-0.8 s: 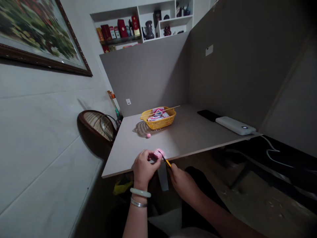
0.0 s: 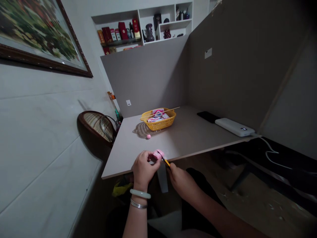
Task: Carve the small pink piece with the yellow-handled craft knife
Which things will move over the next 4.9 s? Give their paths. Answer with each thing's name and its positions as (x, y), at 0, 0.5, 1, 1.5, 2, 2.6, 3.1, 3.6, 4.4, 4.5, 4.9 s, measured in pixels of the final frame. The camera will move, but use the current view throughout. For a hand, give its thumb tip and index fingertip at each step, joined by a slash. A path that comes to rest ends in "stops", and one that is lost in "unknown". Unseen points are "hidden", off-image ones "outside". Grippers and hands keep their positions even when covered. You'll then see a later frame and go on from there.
yellow-handled craft knife: (166, 161) (170, 166) (170, 168) (170, 166) (170, 164) (168, 163) (167, 162) (170, 164) (167, 161) stops
right hand: (170, 170)/(170, 176) (172, 175)/(172, 180) (173, 176)/(174, 181) (174, 176)/(175, 183) (174, 173)/(176, 179) (172, 171)/(173, 175) (173, 171)/(174, 176) (178, 174)/(178, 180) (173, 170)/(173, 176) (172, 168)/(171, 174) (173, 170)/(173, 176)

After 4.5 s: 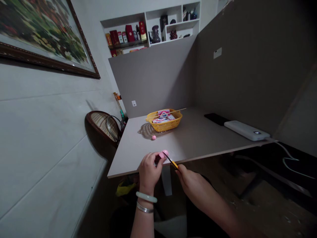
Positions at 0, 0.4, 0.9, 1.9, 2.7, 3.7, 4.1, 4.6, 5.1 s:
yellow-handled craft knife: (173, 163) (174, 164) (174, 163) (168, 158) (169, 159) (172, 164) (170, 162) (172, 164) (174, 166)

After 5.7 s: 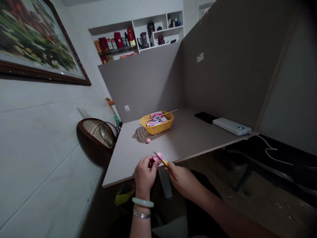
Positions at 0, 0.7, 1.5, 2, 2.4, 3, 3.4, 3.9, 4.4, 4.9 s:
yellow-handled craft knife: (163, 161) (169, 168) (170, 167) (171, 168) (171, 170) (167, 166) (167, 165) (170, 169) (166, 165) (169, 169)
right hand: (169, 170)/(169, 174) (172, 175)/(174, 182) (173, 174)/(175, 181) (177, 178)/(179, 186) (176, 178)/(178, 185) (172, 174)/(173, 179) (171, 173)/(171, 177) (172, 175)/(174, 181) (169, 172)/(170, 178) (172, 175)/(174, 182)

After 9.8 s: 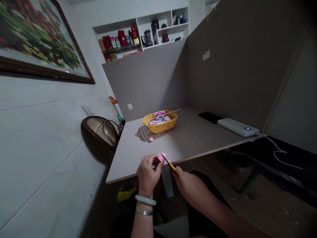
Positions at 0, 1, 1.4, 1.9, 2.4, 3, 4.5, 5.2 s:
right hand: (175, 174)/(177, 180) (176, 176)/(177, 181) (175, 174)/(177, 180) (176, 174)/(177, 179) (173, 171)/(174, 175) (175, 176)/(177, 182) (173, 170)/(174, 174) (176, 174)/(177, 180)

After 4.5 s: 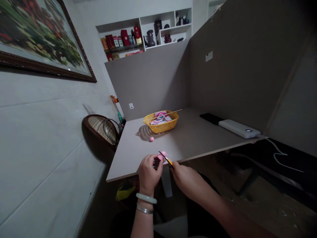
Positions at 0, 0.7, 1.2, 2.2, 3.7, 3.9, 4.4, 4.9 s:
yellow-handled craft knife: (168, 161) (173, 166) (172, 165) (167, 162) (172, 167) (168, 162) (172, 167) (173, 169)
right hand: (173, 170)/(174, 174) (177, 174)/(178, 180) (177, 174)/(177, 179) (174, 171)/(174, 175) (175, 174)/(176, 179) (172, 170)/(172, 174) (174, 174)/(175, 179) (175, 176)/(176, 181)

